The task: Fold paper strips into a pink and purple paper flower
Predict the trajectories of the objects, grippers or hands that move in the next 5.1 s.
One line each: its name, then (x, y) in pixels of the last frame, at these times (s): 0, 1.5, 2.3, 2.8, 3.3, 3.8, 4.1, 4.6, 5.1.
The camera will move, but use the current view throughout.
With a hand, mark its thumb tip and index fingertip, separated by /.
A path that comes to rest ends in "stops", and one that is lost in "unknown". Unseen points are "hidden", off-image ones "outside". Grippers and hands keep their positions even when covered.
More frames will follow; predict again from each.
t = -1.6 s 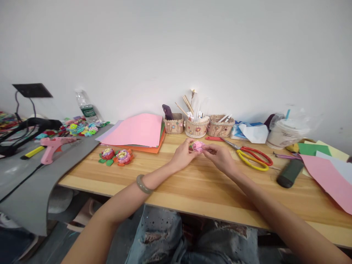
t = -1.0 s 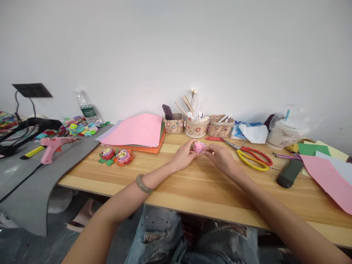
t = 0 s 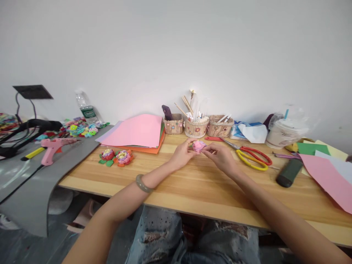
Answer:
right hand: (203, 150)/(202, 153) (206, 147)/(204, 148) (202, 148)/(201, 148) (202, 148)/(203, 150) (209, 145)/(205, 146) (210, 148)/(205, 147) (206, 148)/(202, 147) (206, 150)/(204, 152) (206, 150)/(206, 152)

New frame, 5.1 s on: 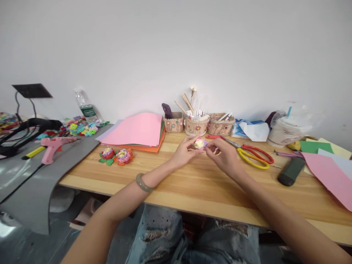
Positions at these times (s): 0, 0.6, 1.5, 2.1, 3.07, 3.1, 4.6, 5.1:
pink and purple paper flower: (200, 144) (199, 144) (199, 143) (198, 142) (197, 141) (197, 141) (202, 139) (203, 127)
left hand: (203, 151)/(202, 134) (202, 149)/(200, 134) (201, 148)/(198, 133) (202, 146)/(198, 133) (199, 144)/(197, 134) (199, 144)/(197, 134) (204, 142)/(207, 129) (205, 131)/(208, 122)
right hand: (207, 149)/(207, 151) (206, 149)/(205, 149) (203, 148)/(202, 149) (208, 145)/(202, 144) (207, 152)/(200, 149) (208, 152)/(200, 149) (207, 140)/(208, 146) unknown

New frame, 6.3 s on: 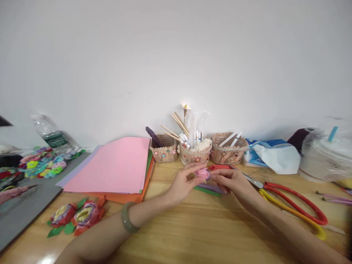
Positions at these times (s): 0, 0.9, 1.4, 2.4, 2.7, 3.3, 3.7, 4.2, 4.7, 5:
left hand: (206, 179)/(208, 166) (207, 181)/(210, 169) (207, 181)/(209, 166) (208, 183)/(211, 169) (209, 184)/(212, 170) (207, 183)/(210, 169) (206, 181)/(209, 166) (207, 179)/(202, 157) stops
right hand: (210, 174)/(205, 179) (208, 177)/(212, 184) (210, 176)/(205, 177) (210, 177)/(208, 180) (209, 182)/(211, 184) (208, 177)/(210, 181) (208, 176)/(208, 179) (208, 179)/(210, 181) (214, 172)/(208, 167) (216, 182)/(203, 175)

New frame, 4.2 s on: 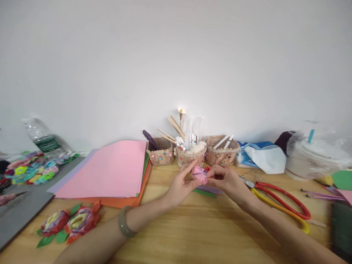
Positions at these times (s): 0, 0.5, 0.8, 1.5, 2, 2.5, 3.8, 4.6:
left hand: (202, 180)/(198, 159) (200, 178)/(198, 163) (198, 176)/(196, 160) (203, 184)/(199, 163) (199, 178)/(198, 165) (198, 173)/(201, 169) (197, 172)/(200, 161) (198, 173)/(199, 160)
right hand: (203, 180)/(205, 182) (208, 173)/(203, 168) (210, 183)/(199, 176) (207, 180)/(205, 179) (211, 178)/(205, 175) (211, 174)/(206, 173) (213, 176)/(207, 175) (206, 177)/(203, 180)

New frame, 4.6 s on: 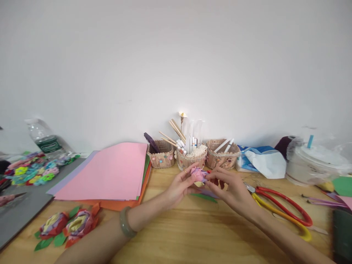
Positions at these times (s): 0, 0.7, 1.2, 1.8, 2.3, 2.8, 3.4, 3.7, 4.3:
left hand: (198, 177)/(199, 164) (200, 181)/(199, 165) (200, 181)/(198, 164) (203, 184)/(198, 164) stops

